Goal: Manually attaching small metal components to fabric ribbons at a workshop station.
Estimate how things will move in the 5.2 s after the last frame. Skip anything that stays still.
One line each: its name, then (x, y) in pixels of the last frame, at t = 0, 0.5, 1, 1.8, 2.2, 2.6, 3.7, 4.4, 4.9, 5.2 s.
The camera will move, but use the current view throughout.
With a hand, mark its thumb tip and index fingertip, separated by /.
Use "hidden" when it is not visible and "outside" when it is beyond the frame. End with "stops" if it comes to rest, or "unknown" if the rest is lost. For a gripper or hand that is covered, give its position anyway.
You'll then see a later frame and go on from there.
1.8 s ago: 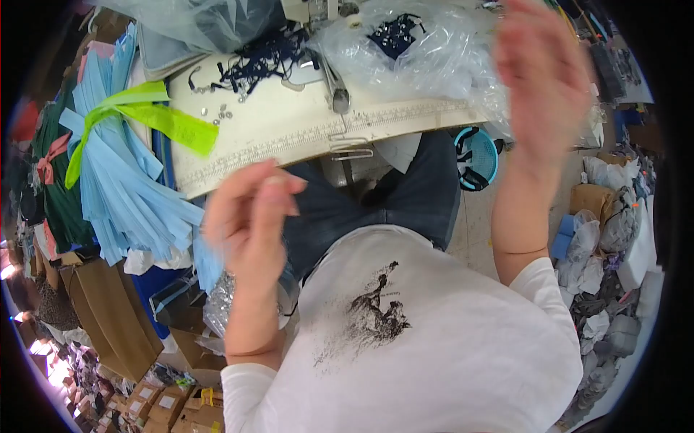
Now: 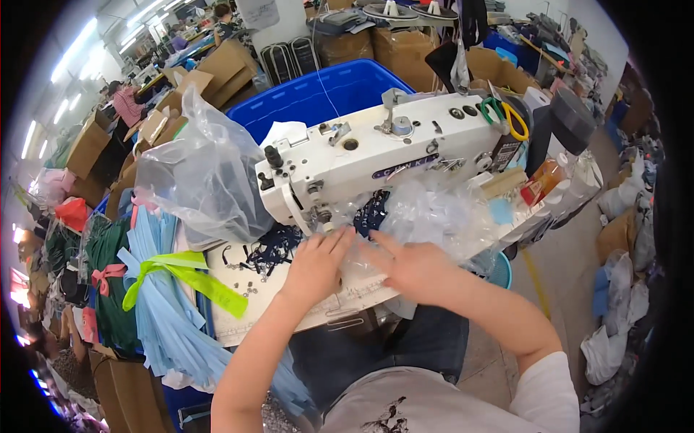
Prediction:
pile of navy pull cords: (273, 249) (273, 249) (273, 249) (260, 254) (254, 267) (270, 247) stops
bunch of small metal zipper sliders: (249, 288) (249, 288) (249, 288) (249, 288) (249, 288) (250, 296) hidden (269, 297) stops
navy pull cord with loop: (226, 255) (226, 255) (226, 255) (226, 255) (226, 255) (226, 255) (226, 255) (232, 271) (234, 289) (234, 289)
navy pull cord with loop: hidden hidden hidden hidden hidden hidden hidden hidden (257, 288) (266, 263)
left hand: (331, 265)/(347, 233) (336, 262)/(354, 244) (325, 267)/(326, 251) (269, 334)/(269, 334) (270, 332)/(269, 331) (272, 334)/(272, 333) (296, 335)/(322, 329) (298, 329)/(324, 323) stops
right hand: (392, 292)/(376, 269) (426, 268)/(409, 251) (419, 249)/(413, 232) (281, 256)/(266, 246) (282, 273)/(265, 262) (265, 302)/(256, 292) (258, 304)/(250, 299) (240, 270)/(239, 266) (260, 278)/(256, 274) (269, 263)/(262, 261)

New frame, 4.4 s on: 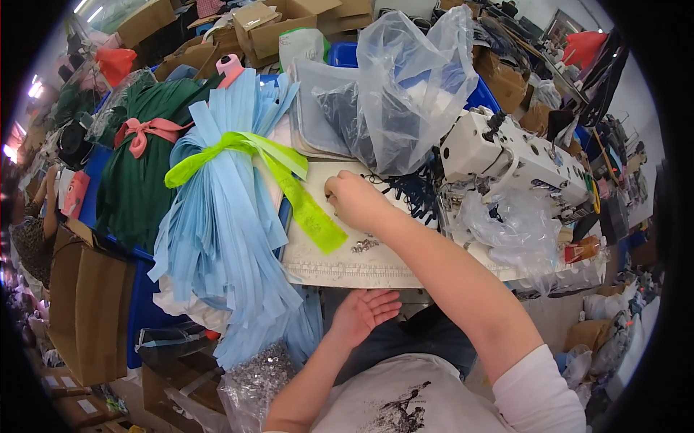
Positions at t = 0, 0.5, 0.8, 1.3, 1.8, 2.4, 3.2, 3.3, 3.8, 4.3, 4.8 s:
bunch of small metal zipper sliders: (362, 245) (362, 245) (362, 245) (365, 248) (368, 252) (356, 271) (341, 295) (340, 296) (338, 299) (371, 307) (410, 315)
navy pull cord with loop: (329, 196) (334, 217) stops
navy pull cord with loop: hidden (363, 227) (383, 205) stops
left hand: (364, 288)/(390, 290) (358, 287)/(384, 288) (360, 287)/(385, 289) (359, 288)/(384, 290) (347, 280)/(378, 280) (339, 285)/(366, 278) (334, 280)/(350, 273) (332, 282)/(348, 276) (329, 283)/(345, 278) (429, 332)/(424, 335) (477, 331)/(485, 318)
right hand: (335, 199)/(335, 195) (370, 218)/(366, 212) (385, 207)/(378, 201) (351, 249)/(351, 242) (398, 215)/(376, 218) (356, 252)/(342, 259) (353, 278)/(340, 291) (353, 282)/(337, 296) (452, 247)/(409, 275) (433, 302)/(409, 307) (459, 298)/(447, 301)

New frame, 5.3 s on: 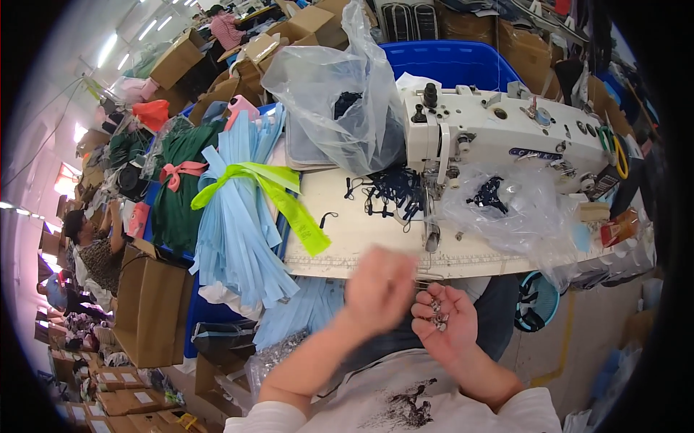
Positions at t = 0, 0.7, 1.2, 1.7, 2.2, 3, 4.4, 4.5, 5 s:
bunch of small metal zipper sliders: (438, 315) (454, 328) (435, 333) (430, 331) (443, 322) (455, 320) (463, 322) (467, 322) (470, 330)
navy pull cord with loop: (324, 219) (337, 210) (384, 296) hidden hidden (424, 327) hidden hidden hidden
left hand: (402, 265)/(405, 254) (335, 217)/(333, 214) (373, 303)/(382, 295) (384, 316)/(389, 312) (384, 313)/(392, 311) (416, 323)/(417, 325) (437, 316)/(431, 314) (445, 316)/(436, 316) (444, 317)/(438, 319)
right hand: (450, 286)/(438, 290) (454, 296)/(450, 317) (426, 307)/(419, 315) (422, 309)/(418, 314) (435, 303)/(434, 306) (444, 322)/(439, 317) (443, 323)/(437, 310) (449, 320)/(444, 307) (453, 327)/(451, 318)

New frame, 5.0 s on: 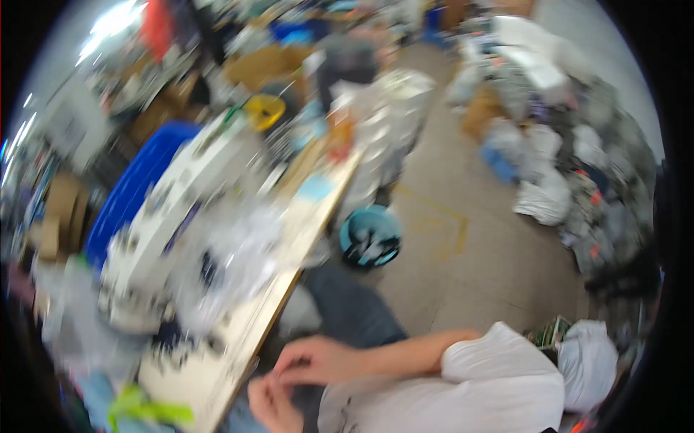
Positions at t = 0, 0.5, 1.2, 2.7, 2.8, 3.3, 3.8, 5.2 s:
bunch of small metal zipper sliders: (301, 363) (302, 360) (288, 344) (293, 352) (291, 351) (290, 356) hidden hidden
navy pull cord with loop: hidden (281, 377) (272, 366) (276, 375) (278, 373) (277, 375) (273, 373) (265, 372)
left hand: (274, 378)/(278, 380) (289, 385)/(277, 374) (279, 375)/(261, 371) (288, 381)/(279, 379) (288, 381)/(279, 379) (282, 381)/(269, 373) (281, 388)/(268, 377) (257, 393)/(255, 381)
right hand: (286, 378)/(279, 373) (289, 379)/(280, 374) (277, 353)/(276, 357) (282, 372)/(273, 365) (280, 371)/(272, 364) (282, 377)/(284, 371) (274, 360)/(278, 364) (270, 353)/(274, 356)

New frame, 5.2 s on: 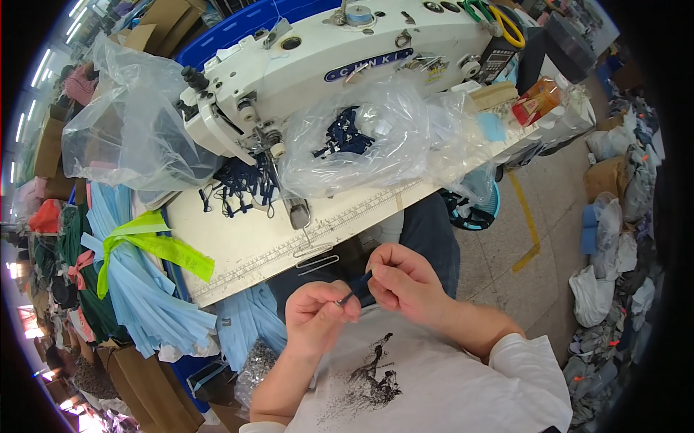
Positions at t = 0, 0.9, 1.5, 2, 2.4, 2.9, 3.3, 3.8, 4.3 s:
bunch of small metal zipper sliders: hidden (387, 287) (406, 291) (386, 274) (390, 279) (392, 284) (394, 288) (385, 280) (389, 269)
navy pull cord with loop: hidden (269, 212) (301, 277) (345, 288) (349, 293) (353, 294) (353, 295) (353, 292) (355, 287)
left hand: (333, 308)/(340, 293) (275, 220)/(266, 218) (285, 277)/(278, 280) (338, 298)/(338, 284) (346, 302)/(342, 294) (346, 300)/(345, 297) (347, 303)/(342, 296) (349, 299)/(340, 292) (344, 297)/(339, 288)
right hand: (376, 268)/(375, 272) (377, 260)/(365, 272) (380, 268)/(363, 275) (376, 283)/(362, 277) (369, 291)/(358, 278) (367, 299)/(353, 284) (366, 300)/(351, 286) (364, 289)/(354, 285) (371, 274)/(365, 276)

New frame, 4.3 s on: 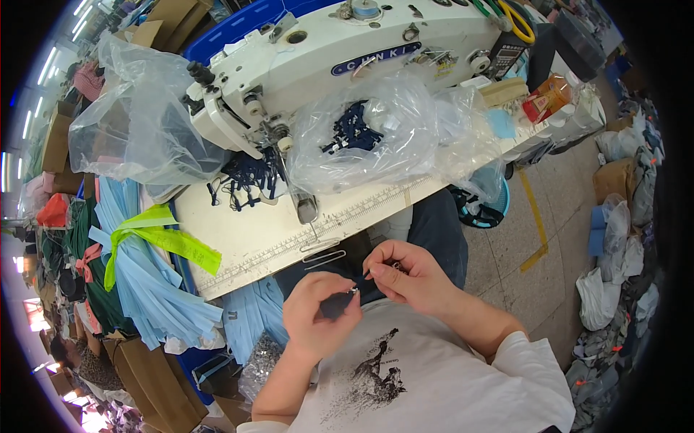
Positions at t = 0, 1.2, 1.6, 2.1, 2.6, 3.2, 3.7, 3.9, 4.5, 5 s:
bunch of small metal zipper sliders: (396, 265) (395, 276) (401, 273) (398, 266) (397, 269) (398, 272) hidden hidden hidden (408, 253)
navy pull cord with loop: (361, 283) (362, 287) (362, 282) (361, 276) (360, 281) (356, 281) (361, 284) (361, 286) (353, 266) hidden
left hand: (349, 292)/(344, 283) (360, 300)/(357, 290) (356, 290)/(358, 281) (352, 285)/(352, 276) (360, 290)/(354, 274) (353, 285)/(344, 275) (360, 303)/(350, 291) (354, 298)/(345, 283) (348, 298)/(336, 283) (270, 202)/(266, 200)
right hand: (377, 269)/(372, 271) (372, 286)/(372, 277) (372, 279)/(378, 269) (372, 277)/(366, 271) (374, 276)/(370, 278) (370, 278)/(367, 281) (374, 269)/(370, 275) (375, 273)/(372, 279) (372, 241)/(364, 245) (390, 228)/(382, 229)

